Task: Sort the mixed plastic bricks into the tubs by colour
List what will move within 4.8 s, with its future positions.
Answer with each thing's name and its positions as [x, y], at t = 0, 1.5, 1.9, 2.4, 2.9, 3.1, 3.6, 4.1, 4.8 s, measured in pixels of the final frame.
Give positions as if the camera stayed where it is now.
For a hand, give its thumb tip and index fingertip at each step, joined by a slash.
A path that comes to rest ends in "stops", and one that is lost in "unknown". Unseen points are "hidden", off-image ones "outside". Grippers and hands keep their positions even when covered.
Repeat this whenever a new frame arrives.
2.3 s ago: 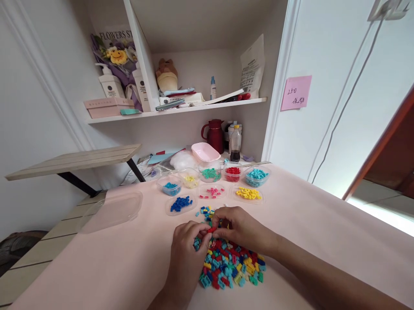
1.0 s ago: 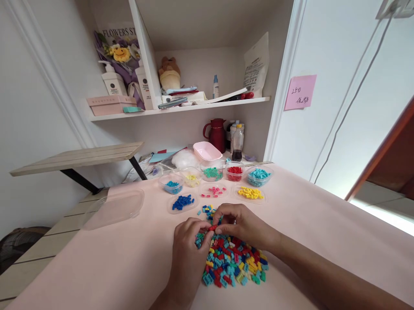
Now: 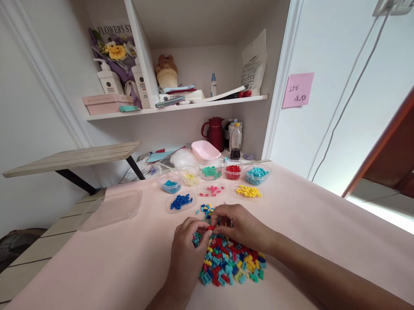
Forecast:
small red brick: [211, 227] [210, 227] [209, 227] [209, 227] [210, 228] [210, 228] [211, 221] [217, 209] [219, 201]
left hand: [206, 232]/[210, 230] [204, 233]/[207, 230] [204, 232]/[207, 231] [204, 233]/[207, 232] [205, 234]/[209, 234] [206, 234]/[209, 234] [202, 227]/[207, 227] [199, 231]/[207, 226] [190, 223]/[195, 221]
right hand: [216, 232]/[213, 228] [217, 229]/[212, 227] [216, 229]/[211, 227] [216, 230]/[211, 227] [214, 231]/[209, 229] [215, 231]/[209, 228] [216, 223]/[211, 223] [220, 212]/[217, 211] [222, 201]/[218, 202]

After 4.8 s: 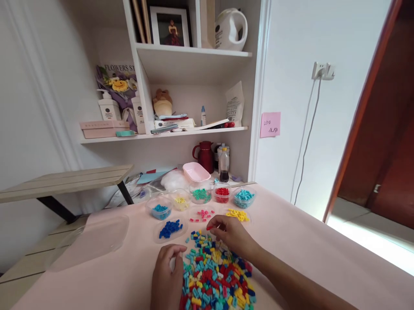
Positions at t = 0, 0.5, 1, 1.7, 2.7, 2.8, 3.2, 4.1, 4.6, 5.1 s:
left hand: [180, 254]/[185, 252] [181, 253]/[187, 253] [184, 256]/[190, 252] [194, 262]/[200, 255] [195, 264]/[201, 264] [195, 264]/[202, 265] [190, 260]/[197, 253] [196, 264]/[201, 264] [196, 259]/[201, 260] [207, 269]/[212, 269]
right hand: [212, 227]/[209, 229] [227, 181]/[225, 179] [225, 226]/[220, 227] [222, 274]/[217, 278] [224, 281]/[217, 280] [224, 281]/[217, 280] [224, 281]/[216, 279] [225, 281]/[218, 281] [220, 261]/[210, 262] [214, 269]/[208, 272]

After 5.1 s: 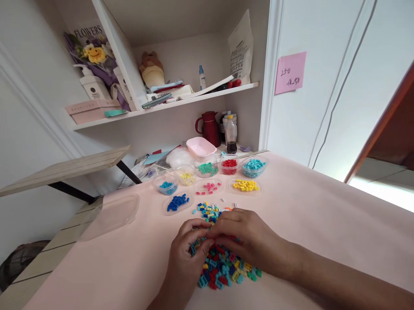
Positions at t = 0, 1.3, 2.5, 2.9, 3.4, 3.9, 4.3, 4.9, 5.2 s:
left hand: [210, 238]/[215, 238] [207, 237]/[210, 236] [204, 236]/[209, 224] [211, 242]/[216, 231] [205, 235]/[207, 232] stops
right hand: [216, 240]/[210, 242] [213, 230]/[213, 229] [219, 232]/[215, 234] [217, 234]/[222, 247] [218, 233]/[211, 233] [218, 236]/[214, 236] stops

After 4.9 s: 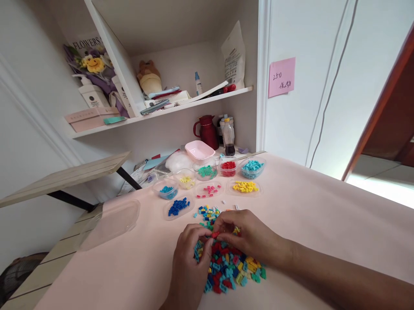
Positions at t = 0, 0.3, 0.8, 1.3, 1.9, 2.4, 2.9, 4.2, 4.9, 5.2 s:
small red brick: [215, 235] [215, 234] [214, 236] [214, 239] [215, 238] [217, 221] [223, 159] hidden hidden hidden
left hand: [207, 241]/[212, 238] [207, 241]/[212, 236] [208, 242]/[212, 239] [207, 246]/[212, 243] [207, 246]/[212, 244] [191, 227]/[196, 231] [186, 225]/[192, 227] [204, 236]/[215, 231] [224, 260]/[233, 257] [216, 246]/[225, 249]
right hand: [220, 237]/[217, 237] [220, 236]/[217, 236] [221, 239]/[216, 239] [221, 243]/[216, 242] [219, 241]/[217, 241] [220, 224]/[218, 224] [226, 160]/[224, 158] [225, 216]/[215, 218] [241, 244]/[231, 239] [240, 240]/[230, 237]

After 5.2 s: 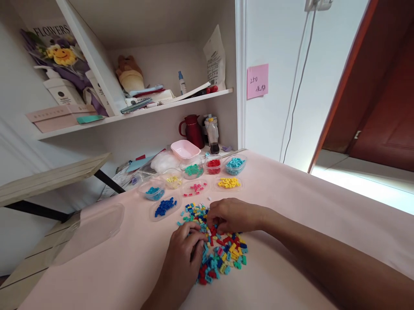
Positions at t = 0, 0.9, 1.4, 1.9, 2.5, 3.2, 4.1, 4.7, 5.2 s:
small red brick: hidden [202, 233] [200, 234] [201, 235] [195, 229] [196, 230] [199, 232] [199, 230] [202, 218]
left hand: [201, 242]/[210, 243] [200, 240]/[202, 227] [197, 239]/[201, 232] [197, 239]/[201, 232] [192, 234]/[193, 231] [192, 235]/[197, 231] [194, 237]/[198, 234] [193, 236]/[193, 234] [164, 221]/[165, 224]
right hand: [223, 233]/[214, 231] [206, 237]/[205, 234] [205, 244]/[204, 239] [207, 240]/[205, 237] [216, 226]/[210, 227] [215, 239]/[214, 235] [203, 237]/[198, 231] [202, 238]/[200, 236] [203, 222]/[204, 221]

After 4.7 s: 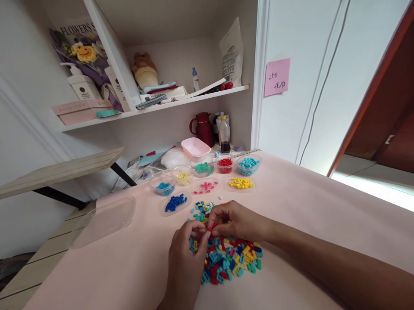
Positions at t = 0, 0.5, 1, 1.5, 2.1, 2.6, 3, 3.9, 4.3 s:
small red brick: [211, 228] [214, 216] [226, 154] hidden hidden hidden hidden hidden hidden
left hand: [205, 234]/[204, 231] [176, 216]/[177, 219] [176, 214]/[178, 219] [177, 215]/[179, 221] [187, 216]/[187, 221] [192, 219]/[194, 221] [199, 225]/[204, 224] [207, 236]/[212, 224] [205, 234]/[208, 229]
right hand: [214, 237]/[212, 233] [216, 220]/[216, 219] [223, 152]/[222, 152] [221, 167]/[219, 167] [223, 195]/[216, 198] [225, 202]/[216, 205] [223, 223]/[213, 226] [214, 232]/[212, 233] [214, 230]/[213, 229]

